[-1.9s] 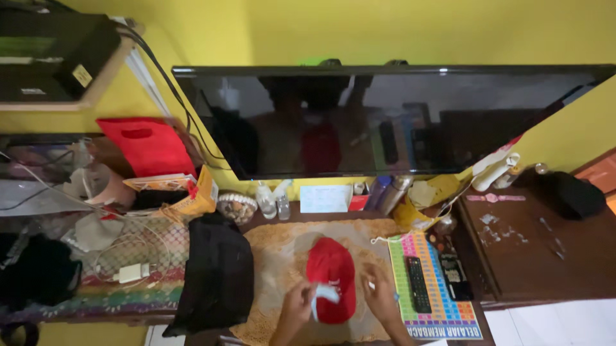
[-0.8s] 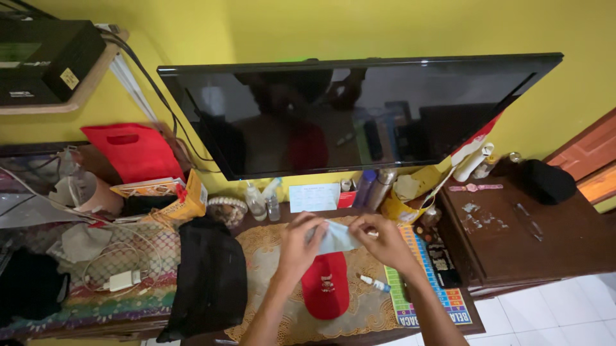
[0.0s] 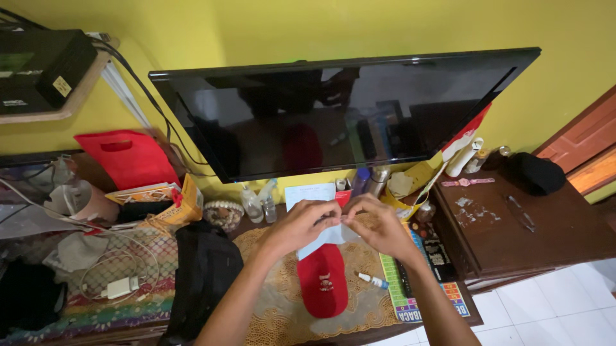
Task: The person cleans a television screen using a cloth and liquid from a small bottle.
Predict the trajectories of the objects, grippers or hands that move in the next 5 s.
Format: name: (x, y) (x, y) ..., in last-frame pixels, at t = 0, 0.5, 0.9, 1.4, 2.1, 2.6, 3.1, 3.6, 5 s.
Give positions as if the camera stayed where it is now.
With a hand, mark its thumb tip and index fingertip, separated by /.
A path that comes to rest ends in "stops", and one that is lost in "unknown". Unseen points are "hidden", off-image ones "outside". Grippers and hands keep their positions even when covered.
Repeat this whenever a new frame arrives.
light blue cleaning cloth: (325, 239) (330, 222) (329, 230) (326, 238) (330, 260) (426, 174) (352, 111) (497, 92) (428, 131)
left hand: (339, 225)/(338, 224) (340, 217)/(332, 212) (341, 223)/(338, 220) (338, 228)/(335, 226) (355, 231)/(356, 230) (294, 213)/(297, 208) (177, 150)/(170, 147) (145, 133)/(142, 128) (193, 99)/(176, 69)
right hand: (345, 226)/(347, 221) (351, 217)/(353, 212) (338, 227)/(337, 211) (331, 237)/(330, 223) (334, 247)/(328, 247) (406, 187)/(393, 191) (324, 133)/(330, 112) (435, 100)/(445, 91) (396, 134)/(400, 122)

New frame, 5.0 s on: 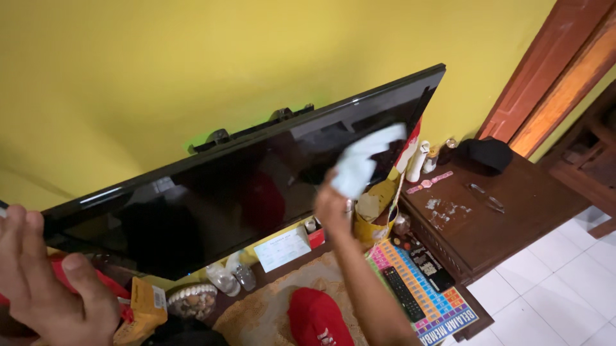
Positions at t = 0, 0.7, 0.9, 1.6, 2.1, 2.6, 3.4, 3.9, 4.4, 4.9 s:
light blue cleaning cloth: (362, 161) (401, 118) (409, 128) (386, 163) (371, 179) (345, 182) (307, 170) (231, 199) (217, 205) (170, 236)
left hand: (68, 249)/(33, 220) (74, 279)/(55, 259) (66, 276)/(50, 267) (63, 268)/(57, 274) (72, 262)/(54, 254) (54, 246)/(21, 216) (44, 261)/(14, 220) (1, 295)/(2, 244) outside/(4, 250) outside/(2, 252)
right hand: (334, 173)/(333, 160) (370, 130)/(375, 116) (371, 135)/(369, 131) (353, 179)/(358, 172) (357, 180)/(361, 171) (340, 185)/(342, 175) (291, 191)/(304, 175) (218, 219)/(215, 197) (182, 227)/(192, 204) (149, 256)/(143, 234)

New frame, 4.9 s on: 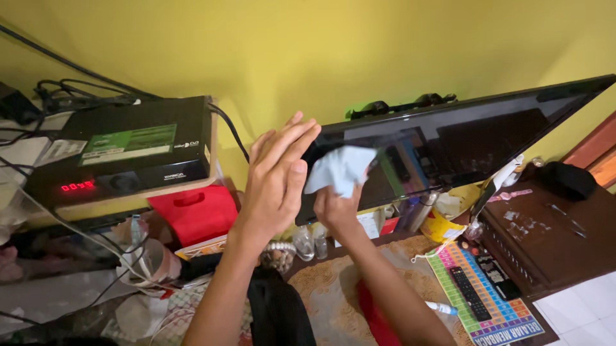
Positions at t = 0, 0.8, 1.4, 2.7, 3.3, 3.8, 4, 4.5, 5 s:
light blue cleaning cloth: (342, 169) (334, 199) (356, 180) (473, 172) (451, 180) (431, 195) (463, 183) (473, 183) (479, 181)
left hand: (301, 158)/(316, 129) (301, 156)/(316, 127) (304, 156)/(315, 128) (287, 156)/(297, 130) (288, 159)/(295, 128) (294, 163)/(294, 129) (291, 166)/(292, 130) (286, 162)/(287, 132) (279, 167)/(275, 136)
right hand: (320, 183)/(326, 163) (314, 197)/(315, 198) (341, 183)/(343, 180) (466, 173)/(475, 169) (451, 177)/(455, 181) (431, 193)/(434, 192) (462, 181)/(466, 179) (477, 184)/(478, 187) (483, 181)/(484, 188)

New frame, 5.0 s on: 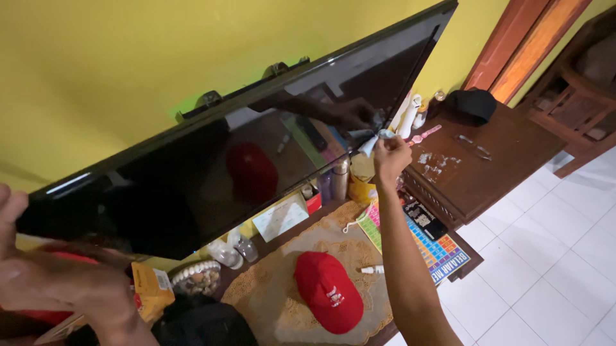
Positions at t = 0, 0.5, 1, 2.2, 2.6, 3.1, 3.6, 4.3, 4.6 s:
light blue cleaning cloth: (377, 139) (310, 185) (359, 160) (194, 255) (212, 239) (253, 185) (241, 191) (327, 120) (354, 109)
left hand: (17, 274)/(29, 202) (9, 279)/(38, 197) outside/(37, 197) outside outside/(4, 231) outside/(1, 224) outside/(13, 214) outside/(28, 214) outside/(27, 214)
right hand: (380, 139)/(383, 145) (313, 183)/(316, 183) (355, 160)/(358, 163) (186, 271)/(192, 270) (211, 242)/(220, 247) (261, 179)/(257, 177) (244, 191)/(245, 187) (321, 127)/(322, 122) (354, 106)/(359, 97)

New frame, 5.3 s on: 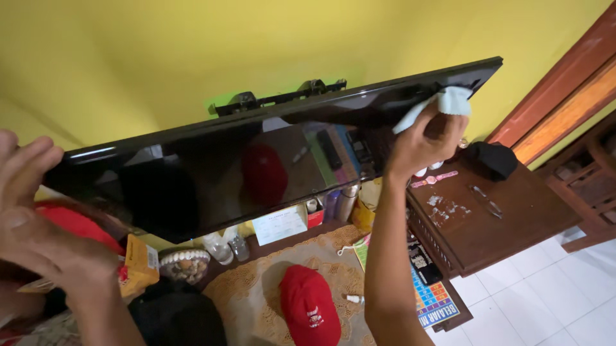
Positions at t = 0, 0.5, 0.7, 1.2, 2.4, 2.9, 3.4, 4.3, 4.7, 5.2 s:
light blue cleaning cloth: (442, 104) (384, 127) (365, 110) (452, 94) (480, 77) (484, 76) (427, 142) (401, 172) (382, 179) (330, 201)
left hand: (18, 224)/(60, 160) (36, 220)/(79, 159) (40, 220)/(80, 157) (22, 234)/(76, 169) (76, 203)/(91, 156) unknown
right hand: (433, 102)/(440, 95) (368, 126)/(376, 117) (356, 115)/(361, 105) (439, 93)/(451, 78) (474, 71)/(481, 64) (482, 72)/(483, 73) (427, 140)/(436, 133) (399, 170)/(404, 167) (382, 179)/(383, 176) (326, 208)/(328, 200)

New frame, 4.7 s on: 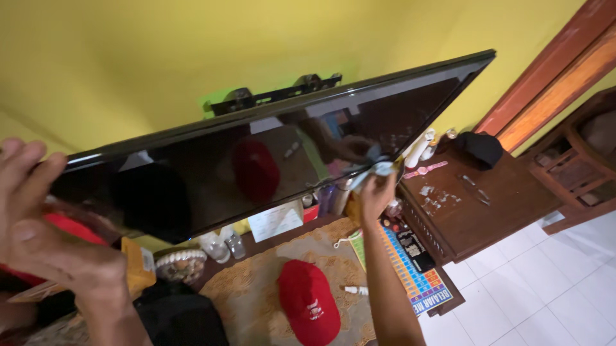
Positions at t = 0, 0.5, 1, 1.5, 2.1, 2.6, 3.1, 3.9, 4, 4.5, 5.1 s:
light blue cleaning cloth: (373, 172) (322, 195) (270, 215) (227, 235) (182, 258) outside outside outside outside outside outside
left hand: (25, 230)/(65, 162) (44, 223)/(72, 154) (162, 228)/(105, 203) (148, 338)/(130, 320) outside outside outside outside outside outside outside
right hand: (373, 172)/(374, 169) (318, 202)/(321, 195) (264, 223)/(268, 216) (226, 242)/(229, 232) (179, 268)/(175, 262) outside outside outside outside outside outside

